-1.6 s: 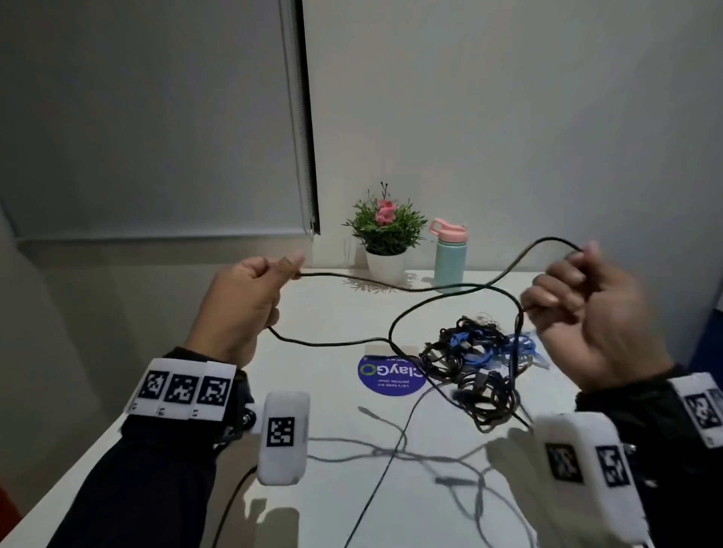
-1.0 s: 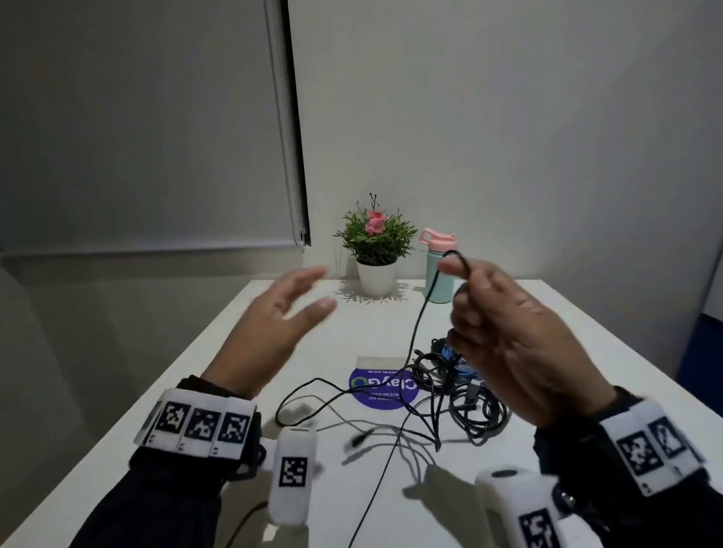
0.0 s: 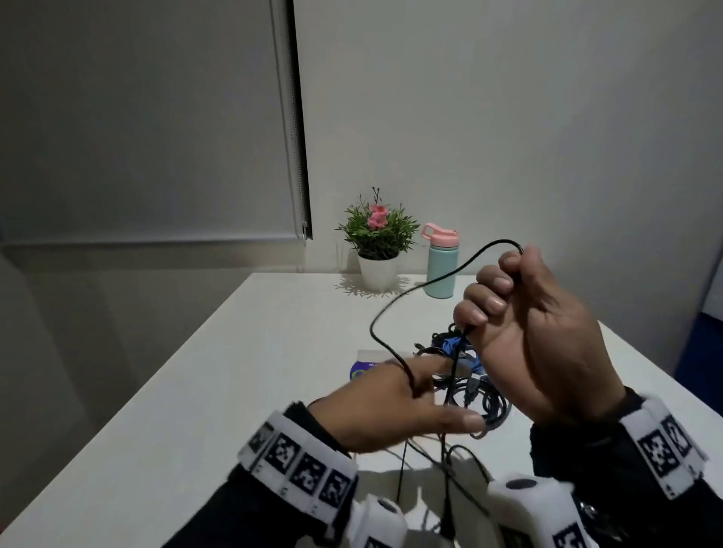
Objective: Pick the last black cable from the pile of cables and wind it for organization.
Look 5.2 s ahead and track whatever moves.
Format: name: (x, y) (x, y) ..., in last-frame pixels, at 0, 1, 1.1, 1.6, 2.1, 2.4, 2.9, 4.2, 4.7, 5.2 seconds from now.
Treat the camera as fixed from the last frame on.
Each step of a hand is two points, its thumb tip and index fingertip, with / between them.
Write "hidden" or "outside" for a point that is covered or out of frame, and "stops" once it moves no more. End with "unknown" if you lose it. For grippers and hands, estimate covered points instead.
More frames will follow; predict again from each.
black USB cable: (395, 305) (384, 306) (385, 316) (453, 297) (394, 283) (367, 342) (386, 332) (338, 310) (331, 302) (386, 320)
left hand: (479, 423)/(477, 395) (349, 349)/(343, 324) (338, 312)/(331, 271) (399, 325)/(350, 359) (276, 217)/(331, 217) (283, 249)/(311, 233) (397, 302)/(438, 332) (335, 267)/(348, 250) (329, 250)/(359, 240) (366, 274)/(386, 310)
right hand: (524, 248)/(512, 268) (493, 268)/(466, 266) (479, 278)/(452, 283) (555, 241)/(539, 239) (477, 310)/(474, 321) (442, 393)/(448, 403) (429, 328)/(426, 346) (362, 428)/(373, 437) (347, 414)/(355, 430) (413, 319)/(399, 326)

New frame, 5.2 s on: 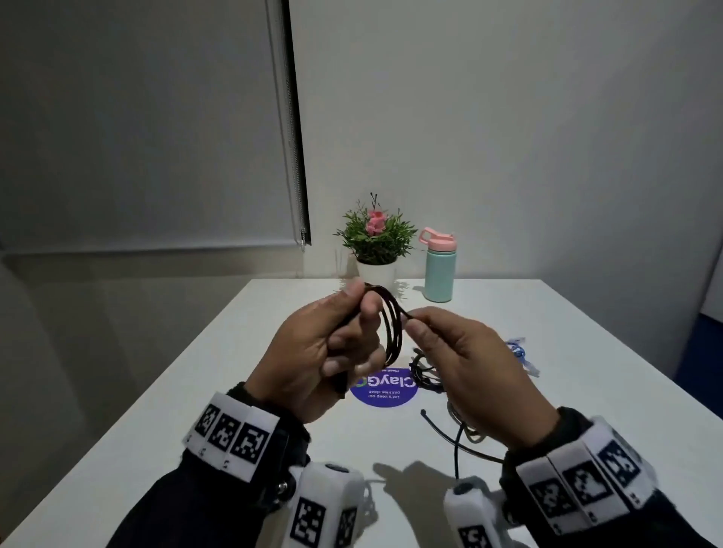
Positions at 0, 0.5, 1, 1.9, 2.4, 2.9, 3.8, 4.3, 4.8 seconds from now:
black USB cable: (382, 325) (392, 359) (401, 335) (407, 348) (389, 326) (389, 335) (388, 330) (409, 386) (410, 362)
left hand: (361, 281)/(381, 316) (391, 308)/(375, 380) (398, 299)/(410, 343) (395, 327)/(417, 334) (388, 322)/(399, 333) (376, 299)/(390, 317) (360, 296)/(373, 330) (417, 354)/(432, 366) (409, 347)/(408, 339)
right hand: (409, 324)/(395, 331) (408, 323)/(401, 320) (419, 315)/(400, 314) (409, 327)/(413, 349) (384, 357)/(380, 345) (426, 318)/(430, 339) (400, 331)/(389, 350) (422, 338)/(449, 373) (422, 344)/(422, 356)

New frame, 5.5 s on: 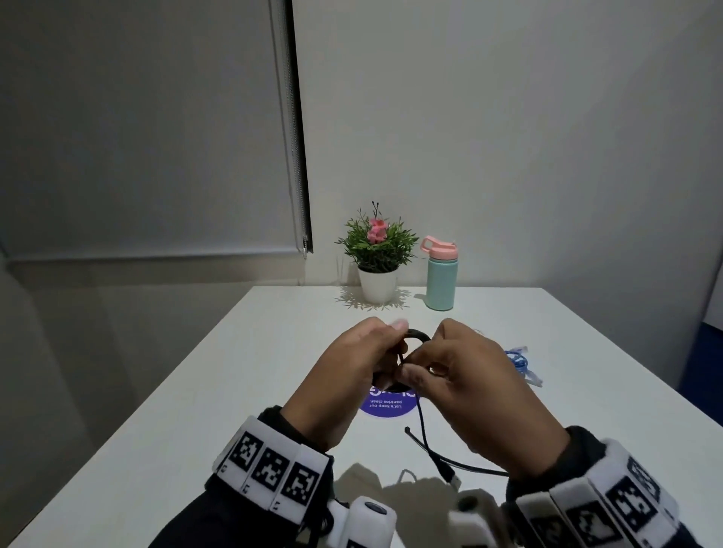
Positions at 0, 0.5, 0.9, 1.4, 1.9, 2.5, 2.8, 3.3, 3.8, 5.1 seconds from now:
black USB cable: (404, 359) (384, 352) (404, 366) (383, 342) (397, 360) (390, 369) (394, 357) (404, 387) (381, 360) (382, 345)
left hand: (400, 325)/(401, 354) (376, 330)/(378, 348) (411, 363)/(403, 353) (378, 323)/(391, 334) (403, 320)/(399, 354) (379, 341)/(390, 349) (374, 344)/(390, 347) (407, 377)/(403, 366) (385, 326)/(380, 340) (373, 309)/(383, 337)
right hand: (397, 370)/(394, 384) (433, 330)/(428, 347) (422, 342)/(423, 368) (469, 293)/(461, 289) (406, 365)/(409, 380) (406, 373)/(413, 391) (421, 341)/(424, 363) (440, 331)/(422, 327) (433, 313)/(424, 306) (409, 350)/(395, 341)

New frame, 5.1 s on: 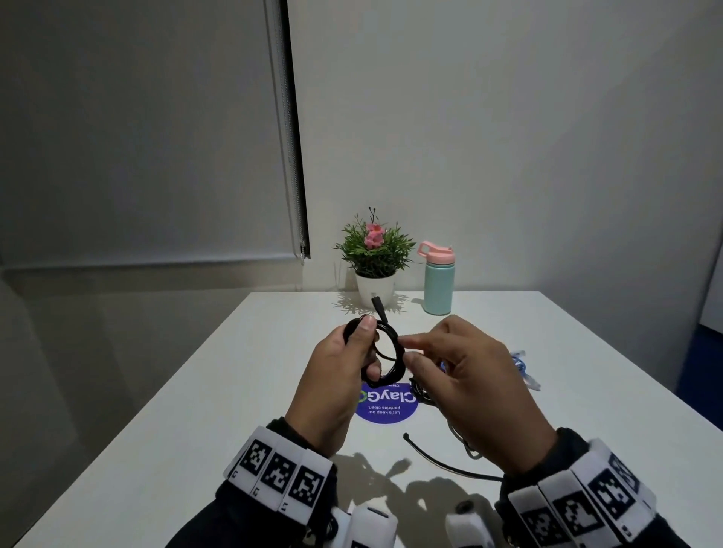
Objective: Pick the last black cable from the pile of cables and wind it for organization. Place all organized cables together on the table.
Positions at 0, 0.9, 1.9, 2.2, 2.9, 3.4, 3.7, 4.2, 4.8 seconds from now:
black USB cable: (378, 351) (378, 358) (366, 442) (352, 437) (352, 463) (338, 450) (335, 444) (336, 444) (325, 436)
coiled black cable: (484, 419) (484, 419) (484, 419) (484, 419) (461, 411) (324, 441) (342, 446) (339, 439) (313, 427)
left hand: (369, 316)/(380, 344) (377, 327)/(380, 346) (361, 411)/(372, 389) (338, 412)/(356, 390) (346, 423)/(354, 411) (341, 415)/(345, 400) (338, 413)/(341, 391) (331, 408)/(344, 393) (328, 409)/(346, 402)
right hand: (406, 356)/(392, 347) (410, 344)/(412, 365) (372, 440)/(372, 466) (384, 428)/(401, 448) (463, 417)/(461, 414) (343, 449)/(334, 445) (401, 420)/(408, 420) (368, 413)/(352, 390) (333, 457)/(317, 434)

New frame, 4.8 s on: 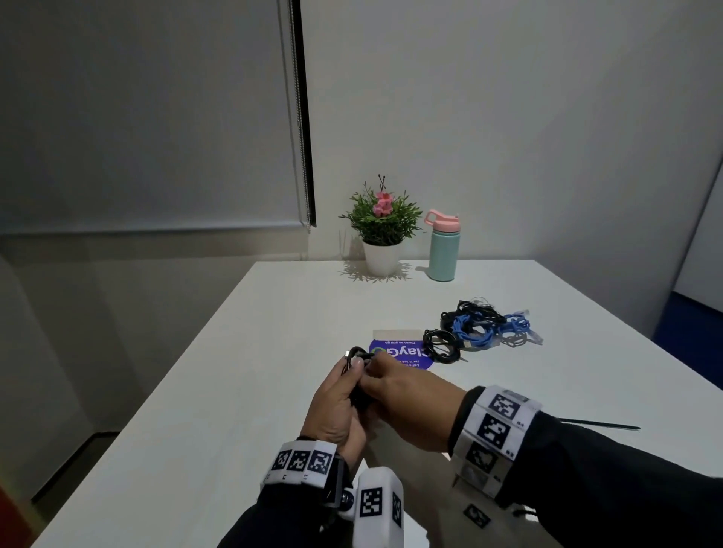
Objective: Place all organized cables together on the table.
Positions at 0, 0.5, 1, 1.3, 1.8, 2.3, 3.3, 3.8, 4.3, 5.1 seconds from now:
black USB cable: (359, 384) (373, 387) (371, 387) (361, 387) (379, 393) (376, 398) (381, 399) (375, 401) stops
coiled black cable: (361, 371) (375, 379) hidden hidden hidden hidden hidden hidden hidden hidden
coiled black cable: (442, 346) (438, 340) (395, 348) (364, 378) (383, 385) (378, 390) hidden hidden hidden hidden
coiled blue cable: (474, 331) (474, 331) (474, 331) (474, 331) (474, 331) (460, 329) (378, 364) (382, 372) (382, 369) (365, 380)
coiled black cable: (477, 314) (477, 314) (477, 314) (477, 314) (477, 314) (477, 314) (477, 314) (468, 307) (458, 300) (376, 349)
left hand: (362, 360)/(376, 354) (356, 364)/(360, 364) (360, 363)/(368, 358) (350, 353)/(371, 354) (372, 363)/(375, 364) (369, 359)/(370, 365) (364, 342)/(383, 356) (380, 368)/(379, 358) (373, 360)/(373, 359) (350, 346)/(370, 349)
right hand: (373, 399)/(354, 381) (444, 357)/(454, 348) (398, 371)/(403, 359) (388, 386)/(373, 372) (471, 336)/(477, 331) (471, 342)/(472, 327) (392, 379)/(375, 372) (461, 292)/(454, 281) (456, 316)/(466, 311) (387, 382)/(379, 374)

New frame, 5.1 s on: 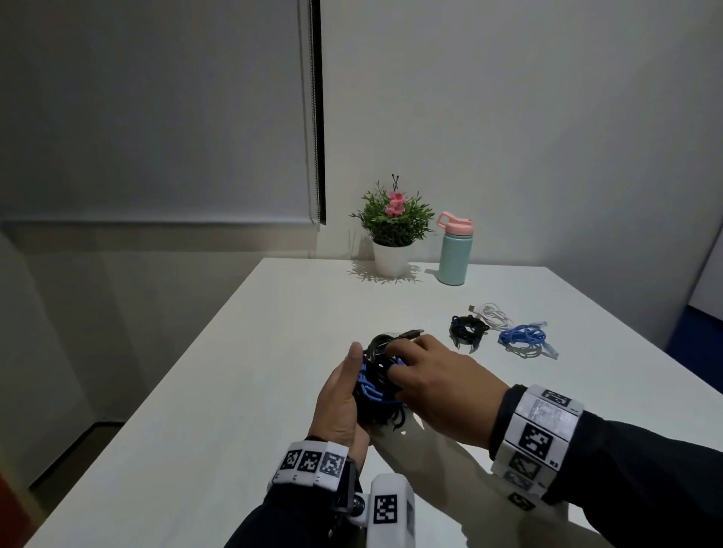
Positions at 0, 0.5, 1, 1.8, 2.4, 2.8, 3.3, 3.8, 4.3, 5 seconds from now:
coiled blue cable: (375, 384) (387, 396) (381, 386) (386, 391) hidden hidden hidden hidden hidden hidden
coiled black cable: (387, 353) (394, 369) (390, 364) (383, 345) (397, 360) (398, 360) hidden hidden hidden hidden
coiled black cable: (468, 330) (462, 331) (459, 332) (396, 368) (384, 379) (384, 383) (389, 386) hidden hidden hidden
coiled blue cable: (523, 336) (523, 336) (523, 336) (523, 336) (517, 340) (514, 342) (399, 342) (404, 358) (381, 353) (392, 369)
left hand: (362, 348)/(381, 353) (383, 373)/(373, 356) (389, 369)/(378, 364) (383, 349)/(391, 351) (377, 368)/(363, 359) (377, 365)/(362, 356) (377, 344)/(373, 355) (392, 356)/(399, 348) (395, 358)/(390, 350) (387, 371)/(384, 358)
right hand: (400, 388)/(390, 378) (438, 329)/(413, 330) (447, 341)/(465, 335) (418, 374)/(380, 353) (465, 323)/(452, 320) (518, 347)/(523, 340) (414, 364)/(406, 352) (404, 376)/(401, 355) (404, 415)/(379, 372) (491, 314)/(487, 308)

